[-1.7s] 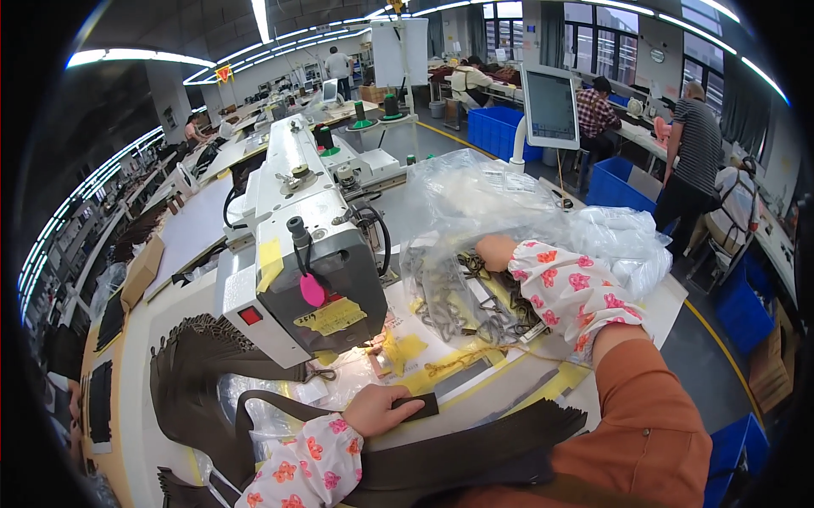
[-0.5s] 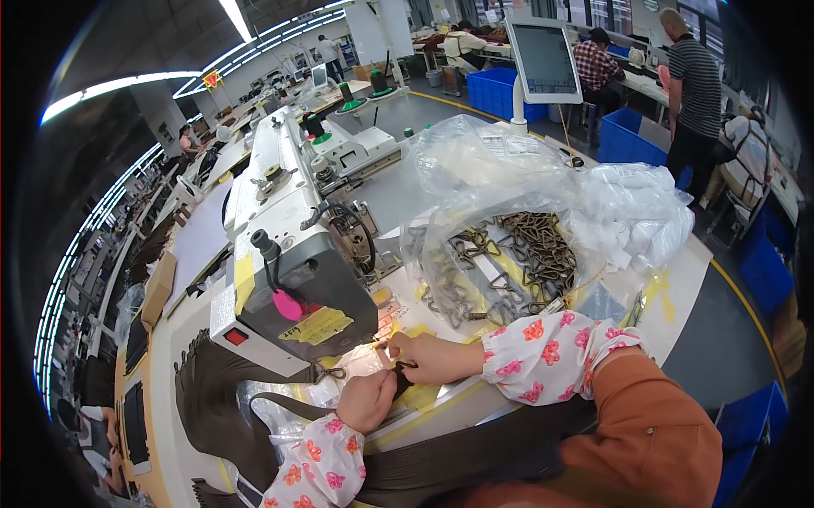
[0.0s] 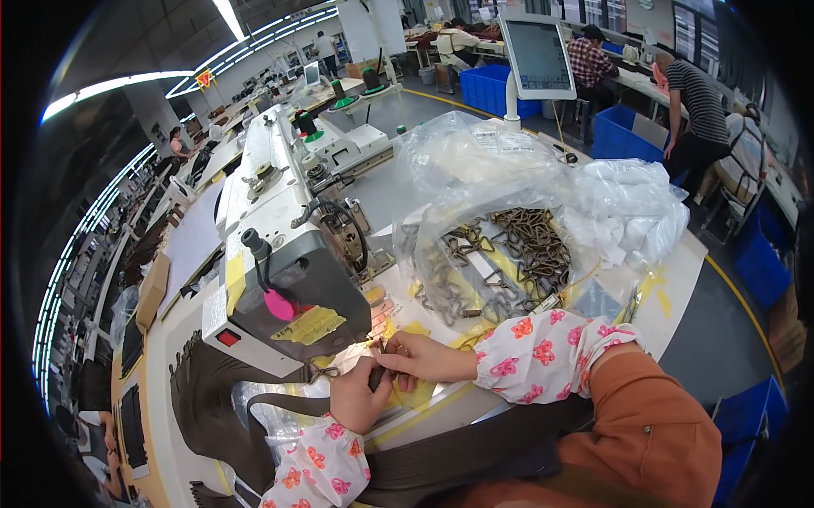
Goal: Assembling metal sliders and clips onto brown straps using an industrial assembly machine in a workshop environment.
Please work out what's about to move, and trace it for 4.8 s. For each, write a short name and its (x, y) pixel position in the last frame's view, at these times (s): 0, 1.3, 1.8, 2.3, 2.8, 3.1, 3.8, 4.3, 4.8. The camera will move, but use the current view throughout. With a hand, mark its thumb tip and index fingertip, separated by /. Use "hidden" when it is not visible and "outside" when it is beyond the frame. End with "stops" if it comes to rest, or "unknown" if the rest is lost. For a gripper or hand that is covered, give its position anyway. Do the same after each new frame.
brown webbing strap: (287, 401) (276, 417) (282, 414) (306, 400) (306, 390) (313, 389) (314, 387) (293, 386) (278, 375)
metal snap hook: (380, 359) hidden hidden (432, 361) (418, 361) (406, 335) (399, 344) hidden hidden
left hand: (386, 374)/(380, 363) (378, 357)/(375, 367) (381, 358)/(377, 368) (432, 405)/(434, 390) (369, 361)/(372, 343) (380, 369)/(384, 351) (386, 375)/(389, 352) (380, 382)/(383, 359) (375, 369)/(377, 354)
right hand: (380, 359)/(389, 362) (388, 352)/(396, 362) (388, 350)/(401, 356) (391, 330)/(389, 347) (391, 328)/(391, 351) (396, 357)/(391, 328) (402, 351)/(388, 336) (409, 357)/(388, 346) (410, 352)/(394, 345)

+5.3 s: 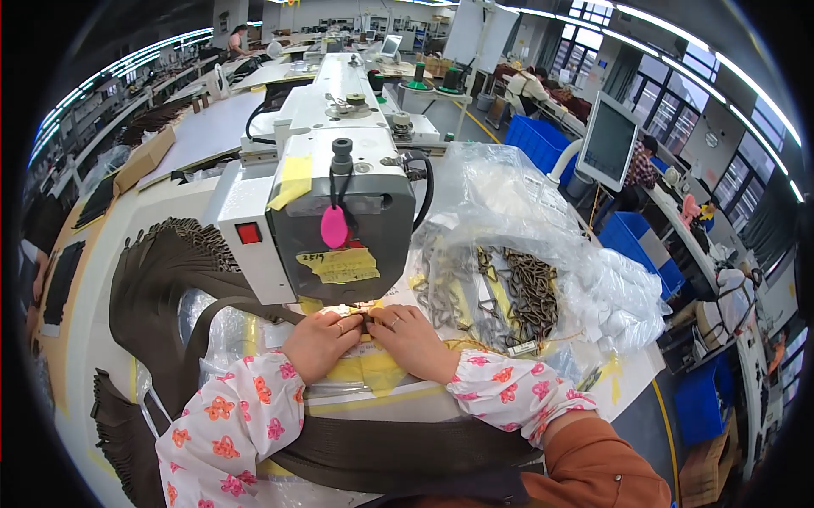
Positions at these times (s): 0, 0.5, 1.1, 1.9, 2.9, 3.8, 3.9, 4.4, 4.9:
brown webbing strap: (235, 302) (216, 310) (229, 301) (223, 311) (240, 303) (220, 304) (224, 299) (245, 332) (208, 300)
left hand: (345, 346)/(350, 335) (350, 336)/(358, 327) (342, 336)/(356, 322) (345, 322)/(349, 312) (338, 341)/(344, 336) (338, 316)/(339, 308) (330, 311)/(329, 300) (234, 324)/(227, 329) (183, 283)/(176, 282)
right hand: (381, 343)/(370, 329) (382, 334)/(376, 326) (392, 329)/(379, 321) (390, 321)/(376, 314) (385, 339)/(370, 330) (383, 324)/(366, 311) (385, 322)/(370, 310) (380, 341)/(378, 324) (280, 349)/(276, 343)

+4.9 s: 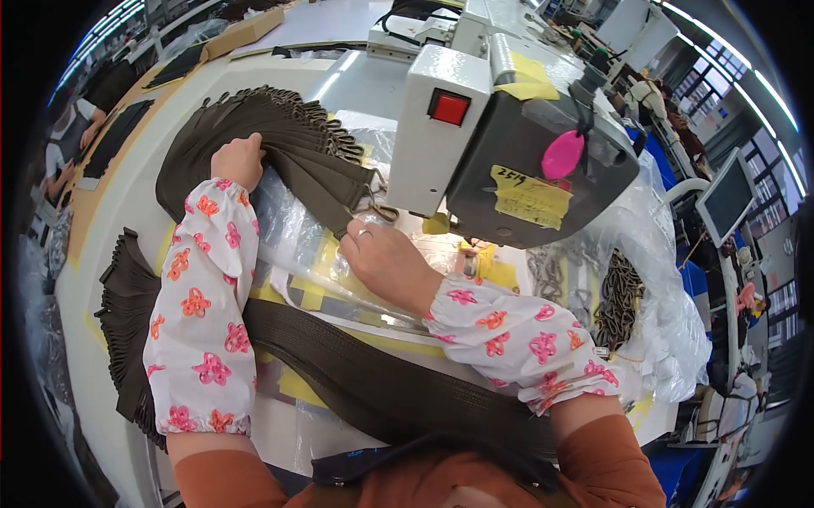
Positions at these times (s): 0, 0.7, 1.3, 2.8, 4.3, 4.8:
brown webbing strap: (295, 178) (276, 156) hidden hidden hidden hidden
brown webbing strap: hidden (325, 324) (324, 234) (277, 206) (308, 217) (326, 239)
metal snap hook: hidden hidden hidden (499, 286) (486, 308) hidden
left hand: (263, 154)/(255, 151) (399, 368)/(388, 360) (451, 373)/(455, 342) (475, 285)/(461, 280) (466, 274)/(459, 267) (456, 283)/(473, 263)
right hand: (361, 259)/(359, 250) (422, 385)/(427, 368) (462, 366)/(460, 374) (481, 285)/(489, 277) (487, 276)/(470, 295) (479, 279)/(470, 304)

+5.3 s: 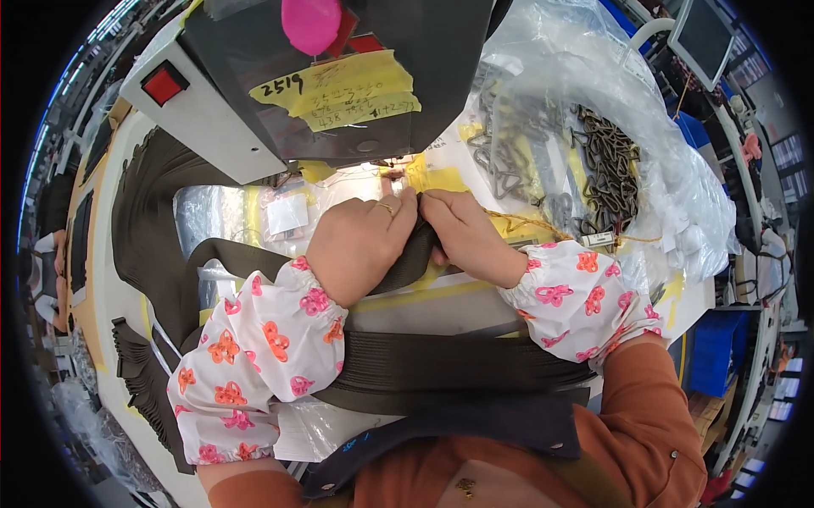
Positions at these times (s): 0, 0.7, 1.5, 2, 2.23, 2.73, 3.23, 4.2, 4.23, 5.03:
brown webbing strap: (232, 254) (227, 247) (224, 247) (274, 227) (270, 218) (277, 212) (275, 217) (265, 201) (260, 210) (261, 186)
metal snap hook: hidden hidden hidden (454, 238) (463, 241) (435, 187) (432, 184) hidden hidden hidden
left hand: (393, 226)/(409, 188) (400, 212)/(391, 213) (401, 209)/(387, 212) (431, 286)/(440, 268) (398, 217)/(404, 192) (382, 205)/(397, 182) (385, 214)/(398, 190) (375, 239)/(392, 204) (368, 234)/(383, 200) (362, 211)/(387, 192)
right hand: (423, 200)/(420, 229) (416, 195)/(416, 217) (416, 202)/(420, 218) (432, 168)/(408, 189) (431, 180)/(410, 202) (408, 202)/(418, 165) (422, 202)/(413, 168) (425, 214)/(408, 189) (427, 215)/(408, 189) (425, 209)/(414, 195)

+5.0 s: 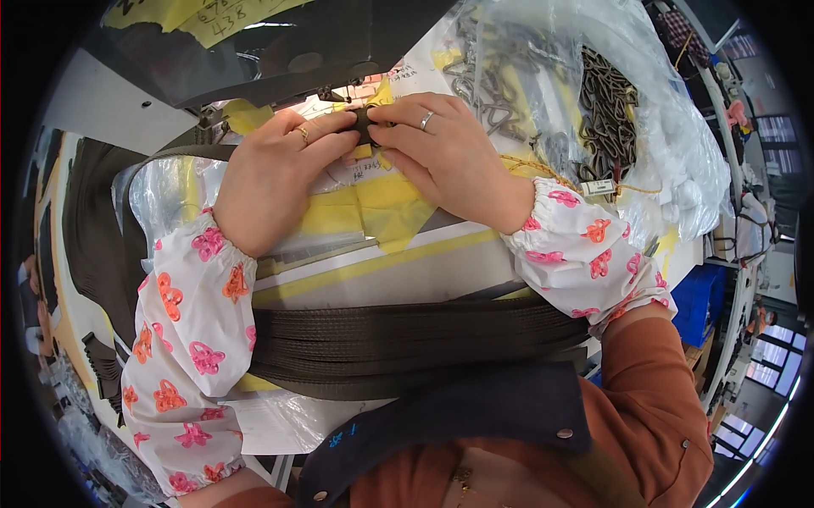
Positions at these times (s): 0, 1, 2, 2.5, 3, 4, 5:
brown webbing strap: (193, 151) (199, 146) (162, 151) (170, 153) (166, 143) hidden hidden
left hand: (317, 161)/(347, 135) (320, 147)/(333, 128) (315, 123)/(341, 102) (336, 160)/(340, 147) (327, 155)/(328, 143) (206, 130)/(202, 124) (115, 158)/(109, 152)
right hand: (395, 152)/(380, 136) (401, 142)/(388, 135) (409, 118)/(382, 101) (409, 152)/(381, 131) (396, 147)/(373, 129) (362, 126)/(358, 128) (200, 198)/(207, 183)

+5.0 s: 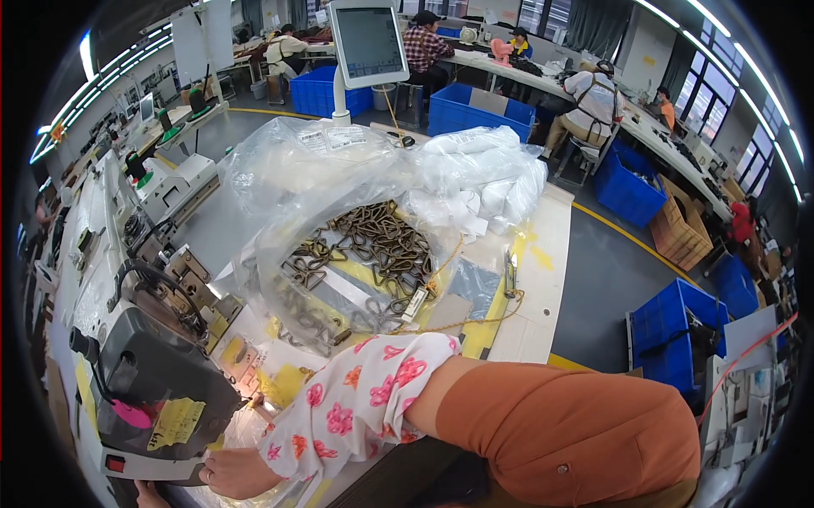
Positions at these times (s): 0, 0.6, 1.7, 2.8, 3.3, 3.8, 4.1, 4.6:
metal snap hook: hidden hidden hidden hidden (289, 333) (285, 431) (283, 428) (273, 424)
left hand: (146, 481)/(137, 477) outside/(296, 504) (316, 447)/(310, 447) (320, 443)/(309, 441) (265, 431)/(267, 449) (267, 436)/(264, 446) (274, 439)/(272, 450) (267, 435)/(262, 442)
right hand: (229, 487)/(226, 477) (369, 500)/(363, 482) (343, 291)/(343, 285) (335, 280)/(329, 275) (299, 338)/(305, 345) (289, 426)/(269, 412) (287, 432)/(276, 414) (270, 430)/(276, 420)

